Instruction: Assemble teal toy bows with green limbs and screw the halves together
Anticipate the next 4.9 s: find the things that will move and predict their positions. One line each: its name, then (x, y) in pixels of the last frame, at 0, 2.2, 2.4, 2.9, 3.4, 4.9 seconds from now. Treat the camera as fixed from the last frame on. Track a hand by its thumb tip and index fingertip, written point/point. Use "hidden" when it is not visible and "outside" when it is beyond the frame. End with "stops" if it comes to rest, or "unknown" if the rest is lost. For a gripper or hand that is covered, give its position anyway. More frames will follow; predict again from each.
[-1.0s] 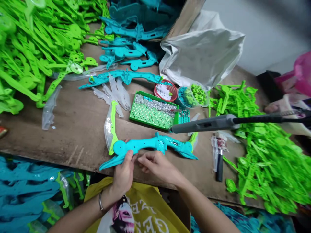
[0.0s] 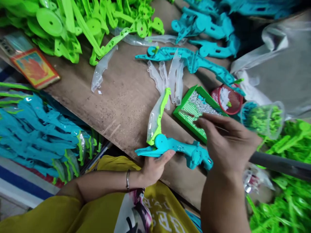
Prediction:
gray corded electric screwdriver: (279, 164) (279, 164) (279, 164) (279, 164) (279, 164) (303, 158)
small red-handled screwdriver: (190, 115) hidden hidden (195, 112) stops
left hand: (173, 151)/(174, 149) (170, 150)/(168, 148) (171, 148)/(168, 142) (173, 148)/(169, 138) (153, 147)/(146, 144) (156, 140)/(151, 136)
right hand: (200, 118)/(203, 116) (192, 137)/(202, 119) (202, 114)/(199, 105) (164, 128)/(162, 137) (162, 127)/(159, 135) (283, 150)/(292, 139)

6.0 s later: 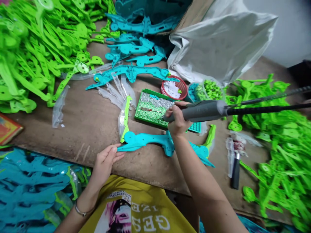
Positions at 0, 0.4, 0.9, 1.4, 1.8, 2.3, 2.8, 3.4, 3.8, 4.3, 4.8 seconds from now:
teal toy bow with green limbs: (166, 142) (161, 142) (138, 139) (158, 147) (155, 145) (152, 144) stops
gray corded electric screwdriver: (198, 111) (204, 140) (170, 148) (147, 153) (251, 151) (240, 132) (271, 140) (275, 150) (276, 154) (278, 152) (276, 150)
small teal battery cover: hidden hidden hidden hidden hidden hidden hidden (172, 135) (178, 150) stops
left hand: (117, 147)/(121, 145) (117, 148)/(122, 146) (116, 149)/(123, 147) (115, 150)/(121, 148) (100, 152)/(102, 150) (147, 104)/(149, 106) (155, 97)/(158, 100) (172, 135)/(173, 132) (178, 151)/(180, 152) (178, 150)/(178, 149) (176, 150)/(177, 150)
right hand: (174, 106)/(176, 105) (167, 128)/(171, 125) unknown

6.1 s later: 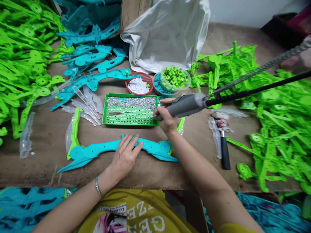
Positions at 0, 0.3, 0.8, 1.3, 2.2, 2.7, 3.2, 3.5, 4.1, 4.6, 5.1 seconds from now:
gray corded electric screwdriver: (182, 107) (180, 105) (199, 133) (173, 144) (179, 106) (207, 141) (180, 147) (200, 113) (182, 106) (233, 151) (189, 138)
left hand: (134, 148)/(142, 143) (134, 149)/(142, 143) (137, 156)/(146, 145) (140, 154)/(146, 145) (137, 152)/(143, 144) stops
right hand: (158, 106)/(162, 103) (156, 105)/(160, 104) (158, 132)/(161, 123) (139, 147)/(145, 142) (155, 106)/(159, 105) (165, 138)/(168, 131) (147, 153)/(151, 147) (166, 115)/(168, 112) (158, 106)/(162, 104) (183, 140)/(187, 135) (160, 146)/(162, 140)

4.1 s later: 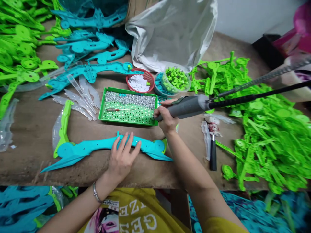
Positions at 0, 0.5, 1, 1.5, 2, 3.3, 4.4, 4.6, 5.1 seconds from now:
teal toy bow with green limbs: (117, 143) (117, 143) (117, 143) (117, 143) (117, 143) (122, 141) (129, 144) stops
gray corded electric screwdriver: (185, 108) (234, 156) (190, 140) (185, 110) (177, 108) (214, 162) (180, 106) (186, 106) (192, 137)
left hand: (133, 150)/(140, 143) (133, 150)/(141, 143) (132, 150)/(141, 143) (132, 150)/(140, 143) (131, 153)/(143, 146) (159, 150)/(166, 159) (132, 156)/(126, 134) stops
right hand: (160, 105)/(164, 104) (184, 142)/(189, 138) (160, 146)/(161, 140) (158, 110)/(161, 106) (154, 110)/(157, 107) (178, 164)/(177, 153) (154, 106)/(159, 105) (156, 105)/(160, 102) (155, 136)/(158, 129)

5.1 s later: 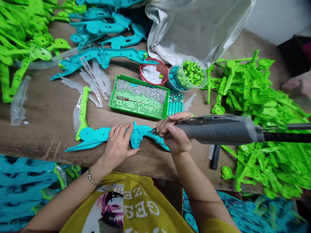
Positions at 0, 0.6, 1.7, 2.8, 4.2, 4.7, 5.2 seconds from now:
gray corded electric screwdriver: (211, 130) (187, 135) (194, 103) (163, 128) (201, 134) (192, 112) (186, 99)
left hand: (139, 146)/(134, 124) (138, 146)/(135, 124) (140, 142)/(133, 123) (141, 145)/(130, 124) (142, 147)/(129, 123) (141, 145)/(128, 123) (139, 146)/(126, 121)
right hand: (170, 126)/(172, 120) (151, 136)/(156, 130) (164, 102)/(168, 101) (129, 133)/(134, 127) (154, 132)/(157, 124) unknown

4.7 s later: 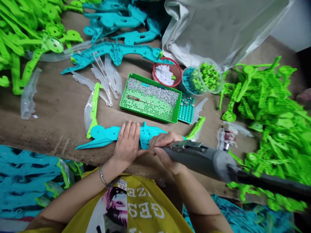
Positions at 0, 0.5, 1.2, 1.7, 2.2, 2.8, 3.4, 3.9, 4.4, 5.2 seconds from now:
teal toy bow with green limbs: (145, 135) (145, 135) (145, 135) (145, 135) (145, 135) (145, 135) (149, 130) (138, 133) (139, 130) (139, 130)
gray corded electric screwdriver: (220, 121) (210, 106) (200, 101) (228, 106) (210, 102) (192, 98) (178, 94) (176, 126) (156, 144) (168, 93)
left hand: (149, 147)/(138, 124) (147, 149)/(138, 122) (130, 133)/(126, 120) (130, 133)/(127, 119) (130, 133)/(128, 120) (130, 135)/(123, 116) (109, 142)/(93, 131) (103, 142)/(100, 138) stops

